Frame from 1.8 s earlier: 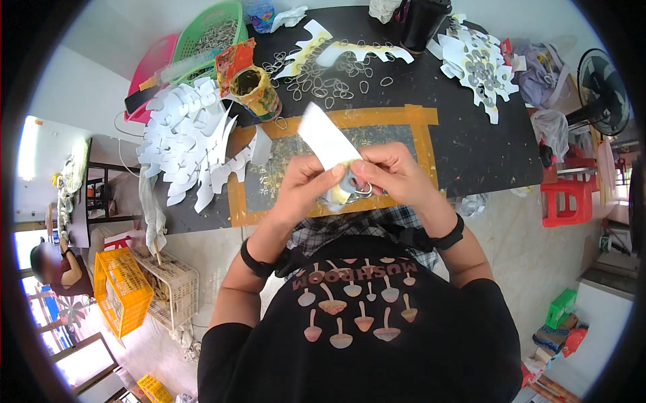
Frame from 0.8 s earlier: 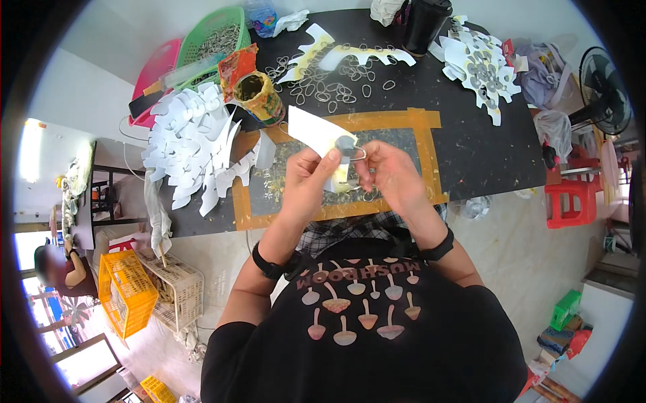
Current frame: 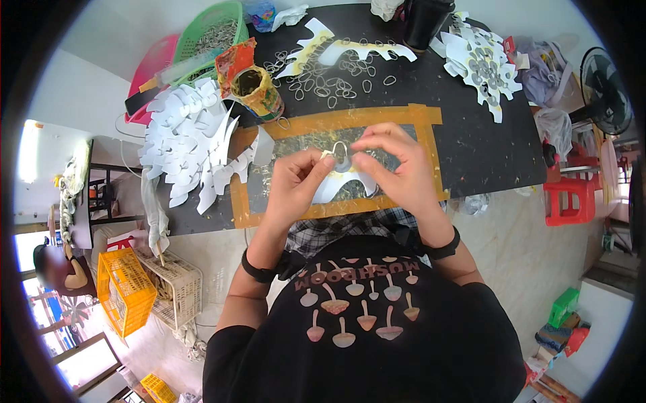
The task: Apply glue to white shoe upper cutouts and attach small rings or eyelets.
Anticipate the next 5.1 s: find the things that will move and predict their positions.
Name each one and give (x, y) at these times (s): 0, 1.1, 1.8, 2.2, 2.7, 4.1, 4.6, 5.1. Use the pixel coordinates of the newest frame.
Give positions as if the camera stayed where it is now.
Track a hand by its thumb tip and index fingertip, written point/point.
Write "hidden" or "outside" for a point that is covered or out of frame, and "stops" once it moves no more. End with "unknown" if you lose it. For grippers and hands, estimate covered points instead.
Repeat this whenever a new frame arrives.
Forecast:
white shoe upper cutout with metal rings: (341, 179) (333, 179) (344, 189) (345, 195) (318, 163) (301, 170) (300, 170) (336, 181)
left hand: (332, 160)/(333, 169) (333, 161)/(328, 170) (336, 173)/(333, 185) (335, 182)/(332, 184) (338, 173)/(337, 168) (298, 177)/(296, 174) (301, 178)/(295, 170) (277, 191)/(253, 177)
right hand: (359, 155)/(359, 142) (350, 156)/(355, 149) (355, 176)/(349, 177) (349, 180)/(351, 184) (337, 149)/(335, 153) (312, 162)/(313, 157) (315, 166)/(314, 163) (353, 172)/(353, 168)

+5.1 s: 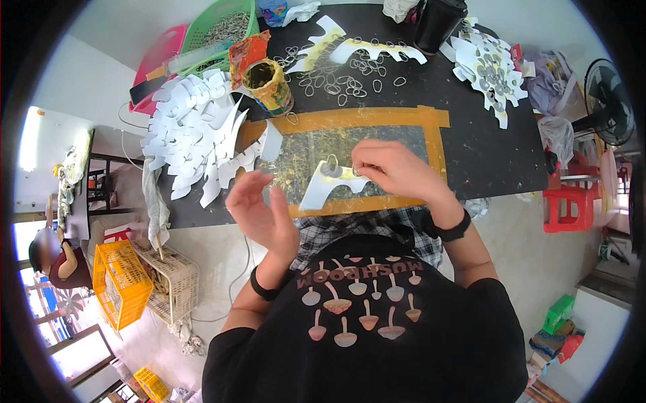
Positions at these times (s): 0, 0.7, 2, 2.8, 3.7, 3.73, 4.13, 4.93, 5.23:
white shoe upper cutout with metal rings: (345, 178) (364, 179) (365, 180) (362, 180) (382, 184) (383, 187) (376, 183) (371, 182) (367, 181)
left hand: (286, 185)/(262, 170) (361, 173)/(363, 153) (357, 175)/(364, 171) (355, 166)/(358, 161) (368, 172)/(372, 161) (372, 176)/(376, 165) (370, 172)/(372, 160) (368, 164)/(371, 156) (355, 171)/(355, 166)
right hand: (362, 170)/(363, 167) (371, 173)/(372, 171) (384, 176)/(377, 170) (375, 178)/(374, 158) (381, 179)/(378, 171) (384, 179)/(382, 172) (386, 176)/(381, 169) (387, 179)/(379, 169) (383, 176)/(377, 158)

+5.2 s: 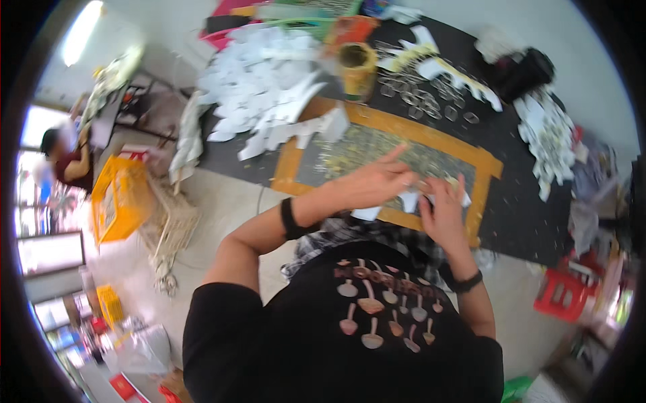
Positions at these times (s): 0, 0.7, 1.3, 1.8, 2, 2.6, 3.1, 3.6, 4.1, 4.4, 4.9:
white shoe upper cutout with metal rings: (410, 198) (405, 199) (406, 199) (412, 198) (414, 196) (417, 206) (416, 211) (398, 181) (397, 195) (403, 197) (406, 191)
left hand: (404, 185)/(406, 181) (397, 187)/(403, 185) (396, 191)/(400, 189) (394, 207)/(401, 195) (396, 204)/(404, 192) (407, 206)/(402, 196) (411, 216)/(415, 204) (406, 186)/(396, 208) (405, 202)/(401, 214) (392, 178)/(398, 193) (403, 190)/(404, 180)
right hand: (424, 200)/(427, 181) (418, 200)/(421, 182) (413, 195)/(415, 189) (422, 200)/(423, 191) (430, 185)/(436, 170) (423, 206)/(429, 197) (428, 209)/(427, 215) (420, 199)/(420, 196) (413, 196)/(414, 205) (421, 193)/(414, 202) (423, 197)/(423, 185)

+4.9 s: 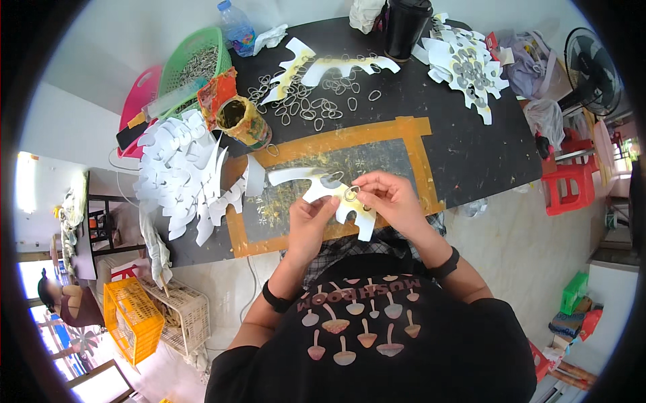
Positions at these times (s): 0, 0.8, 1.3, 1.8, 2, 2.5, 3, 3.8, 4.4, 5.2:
white shoe upper cutout with metal rings: (341, 197) (336, 194) (335, 192) (339, 209) (358, 208) stops
left hand: (337, 199)/(335, 188) (336, 202)/(331, 196) (339, 208)/(320, 183) (321, 218)/(287, 213) (356, 207)/(354, 184) (356, 204)/(360, 203) (355, 208)/(361, 203) (359, 207)/(364, 200) (351, 213)/(356, 204) (348, 211)/(350, 202)
right hand: (358, 195)/(354, 183) (354, 189)/(353, 182) (354, 195)/(354, 190) (363, 198)/(365, 194) (367, 201)/(368, 198) (376, 206)/(373, 203) (381, 207)/(374, 202) (376, 214)/(374, 196) (375, 214)/(366, 203) (376, 211)/(369, 197)

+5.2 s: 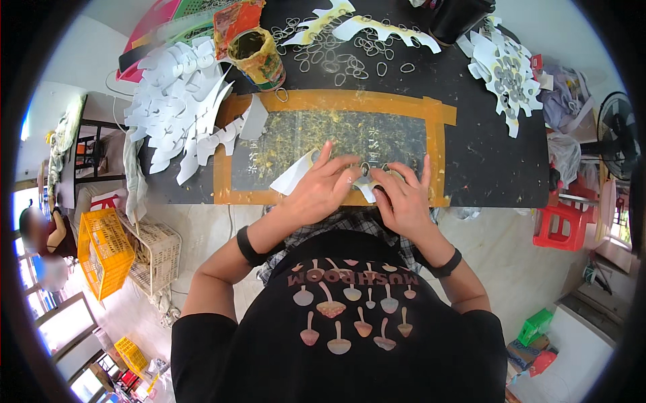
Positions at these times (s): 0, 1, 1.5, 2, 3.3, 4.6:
white shoe upper cutout with metal rings: (362, 185) (366, 191) (377, 190) (385, 200) (314, 267) (326, 248)
left hand: (348, 182)/(353, 173) (360, 205)/(358, 186) (367, 196)/(363, 188) (380, 204)/(373, 193) (321, 267)/(329, 257) (329, 251)/(320, 228)
right hand: (377, 190)/(374, 174) (379, 193)/(376, 186) (385, 179)/(391, 171) (398, 203)/(397, 190) (336, 274)/(335, 273) (343, 256)/(352, 246)

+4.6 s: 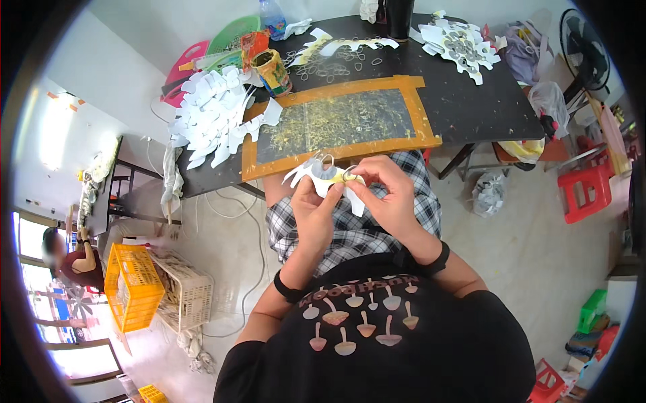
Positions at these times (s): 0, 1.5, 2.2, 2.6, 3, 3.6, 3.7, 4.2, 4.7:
white shoe upper cutout with metal rings: (335, 179) (342, 141) (352, 148) (354, 148) (358, 148) (363, 147) (363, 146) (363, 145) (356, 144)
left hand: (340, 185)/(328, 166) (315, 155)/(286, 135) (358, 142)/(358, 131) (357, 141)/(357, 140) (359, 141)/(358, 138) (359, 142)/(361, 139) (358, 143)/(361, 140) (355, 143)/(363, 139) (354, 135)/(358, 121)
right hand: (352, 184)/(355, 166) (363, 130)/(363, 128) (368, 137)/(366, 134) (369, 136)/(365, 131) (376, 141)/(375, 137) (383, 142)/(375, 134) (384, 142)/(375, 134) (380, 142)/(369, 128) (377, 144)/(368, 119)

